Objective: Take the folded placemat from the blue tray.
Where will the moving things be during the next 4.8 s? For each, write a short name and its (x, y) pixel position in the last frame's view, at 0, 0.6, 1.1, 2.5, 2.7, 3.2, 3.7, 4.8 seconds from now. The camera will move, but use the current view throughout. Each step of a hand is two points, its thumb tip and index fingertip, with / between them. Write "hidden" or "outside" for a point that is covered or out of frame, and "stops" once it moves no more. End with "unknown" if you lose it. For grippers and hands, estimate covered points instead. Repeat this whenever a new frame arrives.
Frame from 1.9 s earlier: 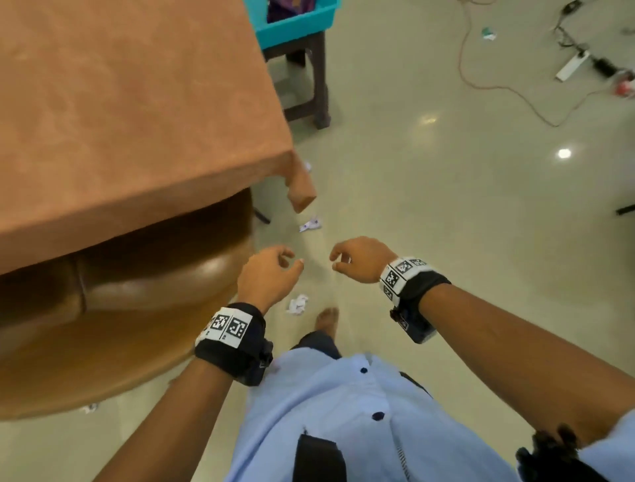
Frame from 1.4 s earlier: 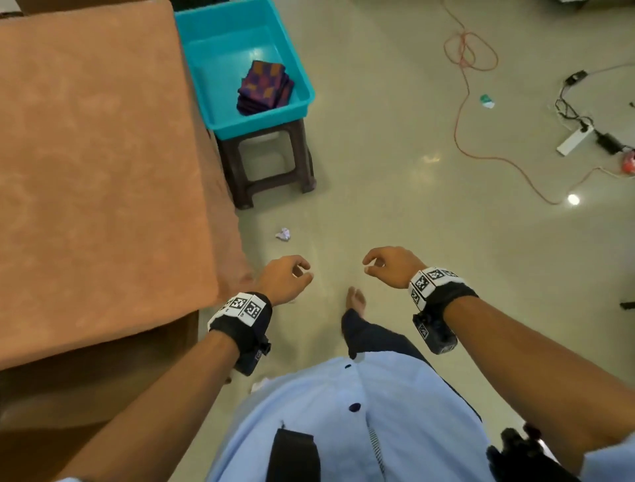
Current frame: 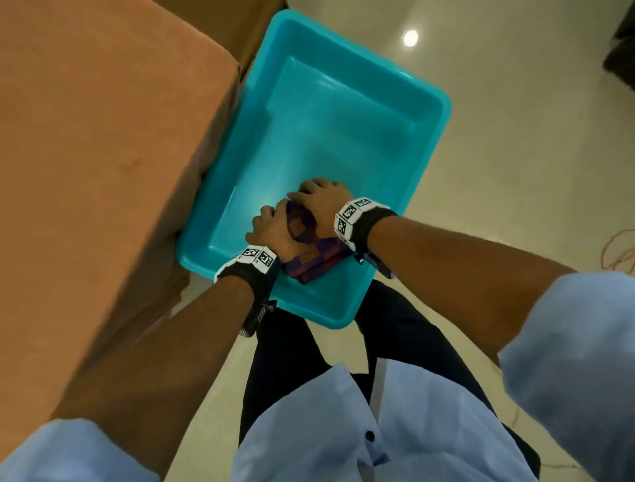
stack of folded checkered placemats: (313, 248) (322, 250) (309, 288) (325, 276) (300, 316) outside outside outside
left hand: (312, 247)/(285, 203) (306, 248)/(306, 225) (305, 271)/(303, 246) (305, 262)/(303, 240) (283, 279)/(277, 253) outside outside outside
right hand: (313, 233)/(292, 195) (330, 235)/(313, 207) (333, 258)/(321, 241) (332, 248)/(314, 227) (312, 259)/(286, 241) outside outside outside

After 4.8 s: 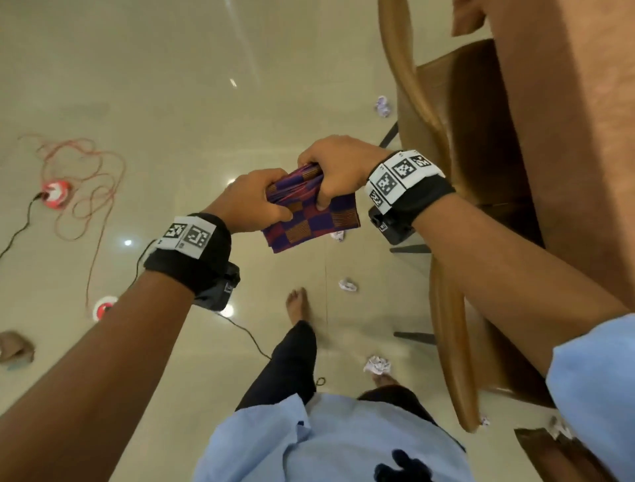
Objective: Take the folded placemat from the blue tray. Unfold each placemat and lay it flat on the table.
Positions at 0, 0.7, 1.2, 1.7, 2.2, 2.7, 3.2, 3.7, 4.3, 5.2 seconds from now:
stack of folded checkered placemats: (310, 211) outside outside outside outside outside outside stops
left hand: (293, 215)/(298, 194) outside outside outside outside outside outside outside outside outside
right hand: (320, 208)/(311, 186) outside outside outside outside outside outside outside outside outside

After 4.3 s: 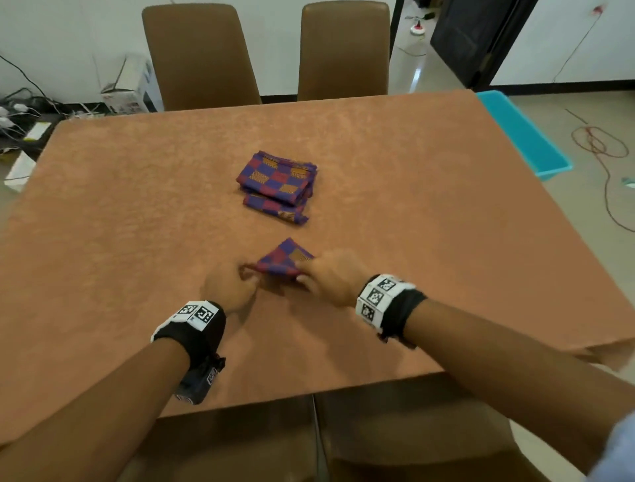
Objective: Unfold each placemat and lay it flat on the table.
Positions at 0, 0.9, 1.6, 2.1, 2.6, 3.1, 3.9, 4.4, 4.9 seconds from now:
purple checkered placemat: (282, 259) (302, 292) (284, 323) (242, 376) (185, 404) (176, 411) (44, 203) (26, 338) (63, 378)
left hand: (257, 280)/(254, 272) (305, 311)/(284, 282) (237, 250)/(249, 248) (202, 287)/(220, 299) (216, 269)/(213, 273) (192, 262)/(184, 269) outside outside/(8, 352) (16, 446)/(27, 425)
right hand: (299, 275)/(307, 269) (315, 280)/(311, 258) (251, 235)/(252, 231) (226, 271)/(225, 266) (217, 311)/(233, 303) (253, 282)/(259, 295) (221, 78)/(203, 83) (217, 314)/(203, 316) (208, 401)/(198, 391)

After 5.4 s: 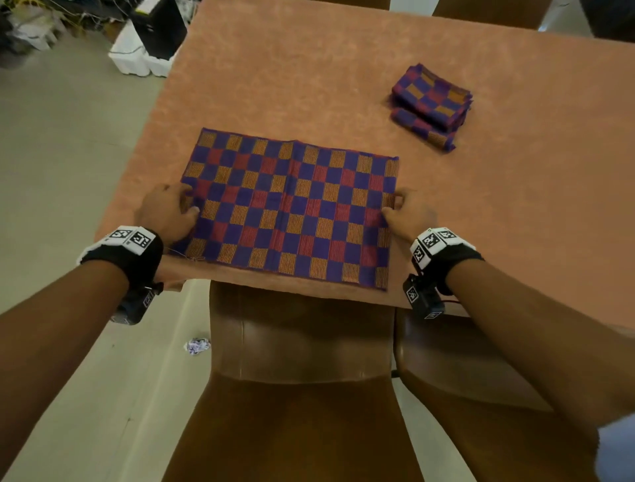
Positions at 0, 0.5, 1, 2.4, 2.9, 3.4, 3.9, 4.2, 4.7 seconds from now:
purple checkered placemat: (288, 208) (281, 203) (275, 179) (328, 175) stops
purple checkered placemat: hidden hidden hidden hidden (433, 84) (429, 135) (316, 153) (229, 233) outside
left hand: (197, 210)/(187, 193) (199, 182)/(180, 168) (185, 147)/(175, 148) (399, 200)/(389, 174) (400, 202)/(391, 174) (391, 104)/(369, 56) (295, 35)/(287, 60) (61, 108)/(88, 137) outside
right hand: (384, 206)/(387, 197) (376, 203)/(389, 203) (383, 160)/(384, 169) (449, 122)/(451, 129) (449, 94)/(460, 95) (419, 65)/(407, 66) (333, 42)/(335, 38) (201, 122)/(226, 121) outside

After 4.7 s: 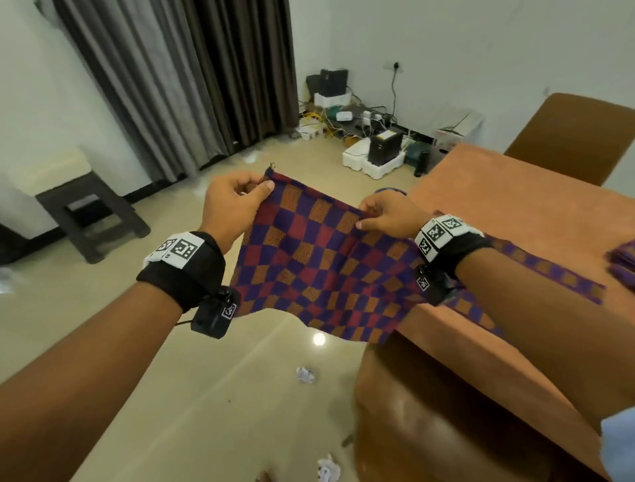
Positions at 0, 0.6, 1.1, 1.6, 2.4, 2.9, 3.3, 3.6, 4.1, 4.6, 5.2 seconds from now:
purple checkered placemat: (322, 260) (210, 225) (259, 187) (337, 131) (500, 115) (521, 171) (504, 198) (505, 199) (511, 190) stops
left hand: (271, 181)/(274, 186) (186, 154)/(189, 154) (259, 111)/(258, 99) (330, 108)/(326, 109) (476, 57)/(478, 60) (474, 151)/(477, 155) (468, 160)/(471, 164) (470, 148)/(472, 153) (449, 178)/(453, 179) (449, 179)/(449, 179) (502, 208)/(519, 213)
right hand: (355, 225)/(359, 224) (223, 199)/(226, 200) (263, 119)/(266, 125) (351, 73)/(344, 83) (605, 64)/(592, 71) (603, 194)/(586, 200) (571, 242)/(559, 258) (579, 238)/(564, 246) (554, 223)/(542, 223) (566, 229)/(551, 230) (593, 252)/(592, 254)

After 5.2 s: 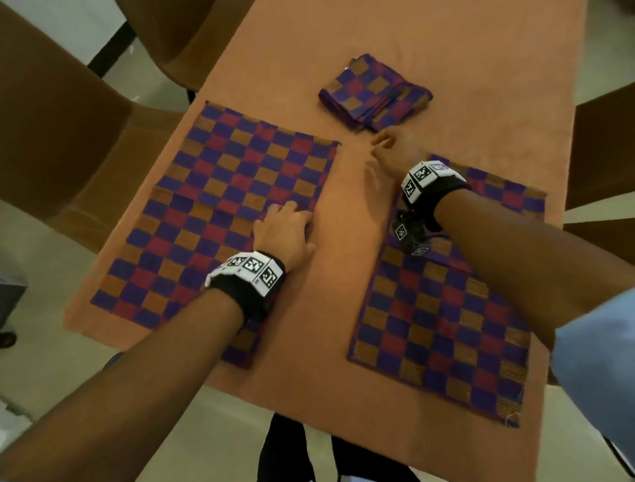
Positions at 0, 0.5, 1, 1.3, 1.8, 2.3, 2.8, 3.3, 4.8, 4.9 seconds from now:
purple checkered placemat: (359, 89) (354, 88) (359, 90) (362, 100) (455, 180) (468, 294) (472, 284) (499, 277) outside outside
left hand: (315, 247)/(309, 219) (321, 247)/(317, 202) (321, 247)/(314, 201) (321, 244)/(314, 199) (403, 236)/(397, 190) (447, 348)/(447, 320) (460, 317)/(437, 298) (474, 318)/(465, 299) outside outside
right hand: (380, 146)/(374, 146) (355, 115)/(352, 111) (358, 110)/(370, 123) (375, 91)/(385, 108) (471, 190)/(460, 193) (476, 344)/(472, 320) (469, 334)/(457, 304) (487, 323)/(468, 302) outside outside

